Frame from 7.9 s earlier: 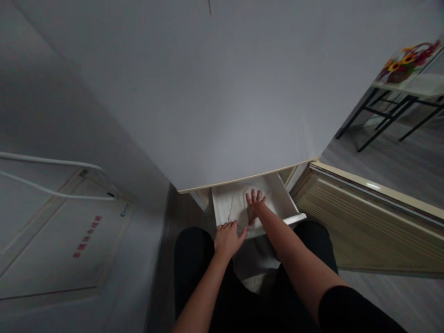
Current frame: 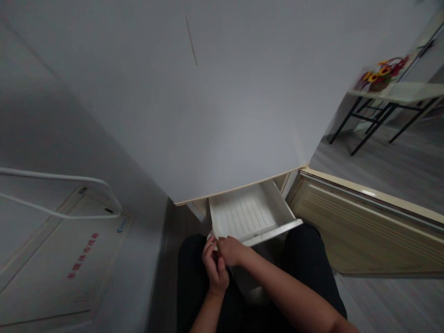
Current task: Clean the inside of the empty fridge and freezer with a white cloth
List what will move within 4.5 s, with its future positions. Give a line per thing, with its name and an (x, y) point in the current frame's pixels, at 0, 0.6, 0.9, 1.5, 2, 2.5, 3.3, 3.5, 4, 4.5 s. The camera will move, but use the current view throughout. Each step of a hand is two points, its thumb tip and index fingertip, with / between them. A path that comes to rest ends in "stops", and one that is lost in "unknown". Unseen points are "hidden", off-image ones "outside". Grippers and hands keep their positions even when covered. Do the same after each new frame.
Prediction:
white cloth: (214, 243) (276, 218) (276, 219) (275, 218) (275, 219) (223, 249) (280, 217) stops
left hand: (220, 256)/(215, 242) (243, 249)/(241, 240) (242, 249)/(241, 240) (243, 249)/(242, 241) (241, 249)/(237, 240) (218, 243)/(219, 231) (227, 239)/(227, 235) (233, 237)/(230, 235) stops
right hand: (215, 257)/(211, 248) (280, 228)/(278, 218) (278, 230)/(276, 219) (278, 228)/(276, 219) (277, 230)/(275, 220) (222, 262)/(220, 244) (283, 221)/(281, 215) stops

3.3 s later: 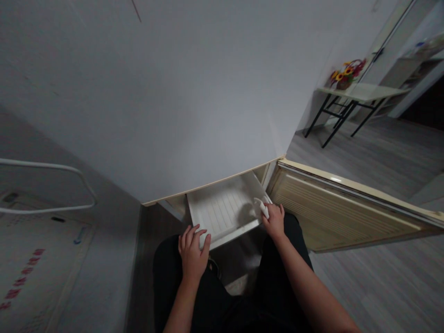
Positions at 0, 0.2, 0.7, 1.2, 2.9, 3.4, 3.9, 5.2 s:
white cloth: (260, 209) (260, 208) (261, 209) (262, 208) hidden (251, 204) hidden (260, 195)
left hand: (208, 237)/(207, 233) (214, 234)/(211, 232) (215, 236)/(213, 235) (214, 236)/(213, 235) (213, 237)/(212, 237) (213, 236)/(213, 239) stops
right hand: (263, 213)/(262, 207) (263, 212)/(262, 207) (263, 213)/(262, 206) (263, 213)/(262, 207) (246, 178)/(240, 177) (256, 204)/(254, 206) unknown

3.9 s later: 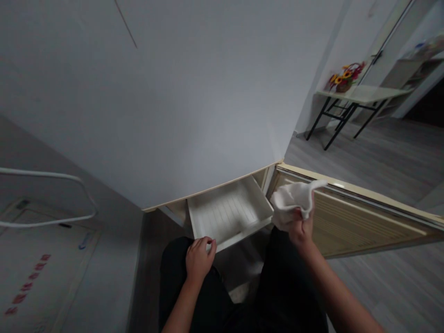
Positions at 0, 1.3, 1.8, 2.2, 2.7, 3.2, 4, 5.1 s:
white cloth: hidden (260, 199) (259, 199) (259, 199) (259, 199) (255, 194) (248, 189) (260, 195)

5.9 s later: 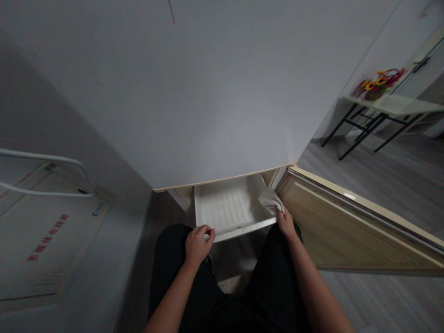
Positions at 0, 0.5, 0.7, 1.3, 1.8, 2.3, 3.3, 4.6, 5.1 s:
white cloth: (271, 201) (269, 200) (270, 200) (270, 202) (269, 200) (269, 200) (264, 192) hidden (211, 247)
left hand: (212, 230)/(210, 236) (212, 230)/(210, 236) (212, 231)/(210, 236) (212, 231)/(211, 236) (212, 230)/(211, 236) (212, 230)/(210, 236) (212, 230)/(210, 237) (207, 231)/(206, 223) unknown
right hand: (277, 209)/(274, 206) (277, 209)/(274, 207) (278, 210)/(274, 207) (278, 210)/(274, 208) (277, 210)/(274, 209) (277, 210)/(274, 208) (262, 195)/(267, 184) unknown

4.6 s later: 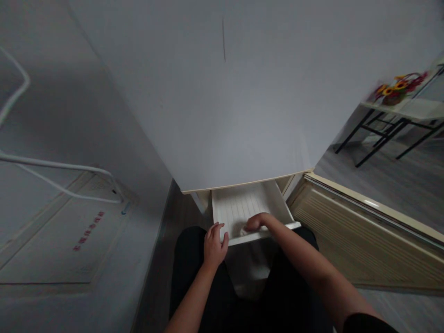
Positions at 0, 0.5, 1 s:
white cloth: hidden (230, 248) (237, 235)

